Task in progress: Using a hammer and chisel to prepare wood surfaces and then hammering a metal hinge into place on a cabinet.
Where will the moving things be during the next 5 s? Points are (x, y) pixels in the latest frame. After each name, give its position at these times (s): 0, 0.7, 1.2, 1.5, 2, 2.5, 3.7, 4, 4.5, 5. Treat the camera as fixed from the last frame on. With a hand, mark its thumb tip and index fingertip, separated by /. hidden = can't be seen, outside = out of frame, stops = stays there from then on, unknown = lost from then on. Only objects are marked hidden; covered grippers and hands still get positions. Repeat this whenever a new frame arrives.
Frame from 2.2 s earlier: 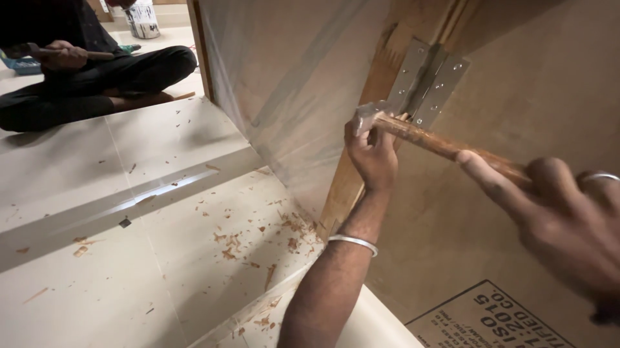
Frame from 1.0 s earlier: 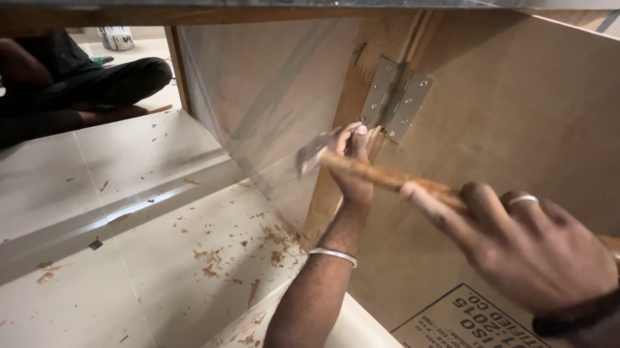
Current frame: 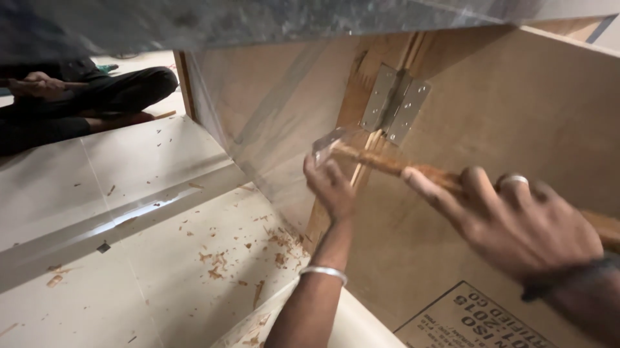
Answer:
wooden-handled hammer: (397, 168) (397, 167) (408, 162) (373, 210) (420, 223) (506, 211) (433, 186) (407, 210) (439, 182) (413, 200)
left hand: (335, 161)/(317, 152) (335, 180)/(323, 164) (336, 182)/(322, 165) (335, 186)/(317, 167) (363, 135)/(357, 128) (389, 124)/(387, 118) (307, 172)/(308, 169) (286, 167)/(287, 167) (281, 161)/(282, 160) (280, 155)/(280, 154)
right hand: (470, 206)/(415, 178) (457, 205)/(410, 184) (489, 210)/(446, 177) (442, 230)/(392, 214) (525, 296)/(477, 244) (588, 290)/(590, 248) (457, 237)/(464, 232) (449, 244)/(462, 237) (450, 238)/(463, 235) (433, 248)/(447, 245)

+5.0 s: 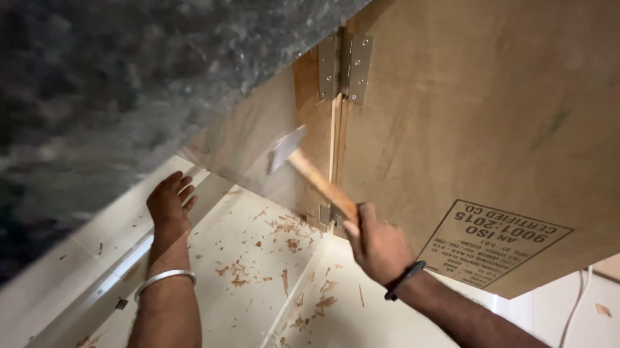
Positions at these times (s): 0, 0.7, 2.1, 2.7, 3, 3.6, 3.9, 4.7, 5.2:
wooden-handled hammer: (315, 178) (285, 220) (328, 150) (299, 198) (320, 152) (286, 217) (284, 192) (284, 187) (302, 162)
left hand: (176, 174)/(179, 171) (168, 170)/(173, 167) (171, 165)/(175, 163) (170, 163)/(174, 160) (170, 163)/(174, 161) (163, 161)/(167, 158) (164, 167)/(168, 164) (156, 175)/(161, 172) (156, 177)/(161, 175)
right hand: (347, 220)/(361, 210) (329, 229)/(341, 208) (344, 206)/(357, 198) (335, 229)/(348, 217) (344, 195)/(357, 196) (320, 240)/(331, 223) (311, 227)/(318, 223) (317, 216)/(315, 223) (326, 206)/(323, 217)

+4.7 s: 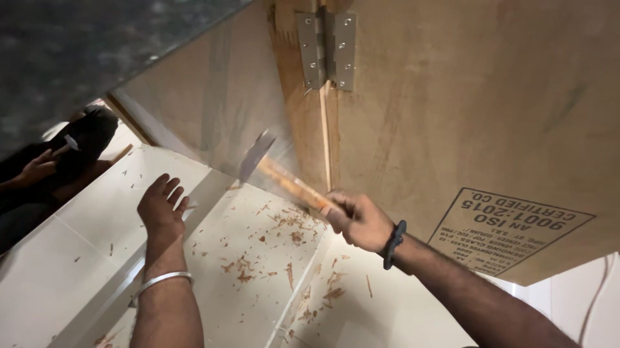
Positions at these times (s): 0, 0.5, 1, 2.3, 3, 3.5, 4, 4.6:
wooden-handled hammer: (289, 183) (305, 155) (288, 188) (266, 231) (305, 153) (294, 172) (280, 205) (326, 238)
left hand: (163, 179)/(168, 176) (164, 182)/(169, 178) (163, 185)/(168, 181) (161, 194)/(166, 190) (160, 193)/(166, 189) (156, 193)/(162, 189) (156, 187)/(162, 184) (198, 165)/(203, 161)
right hand: (325, 209)/(324, 216) (333, 199)/(331, 210) (323, 205)/(323, 211) (308, 244)/(323, 238) (328, 198)/(339, 196) (323, 202)/(336, 208) (315, 223)/(330, 220) (365, 255)/(379, 245)

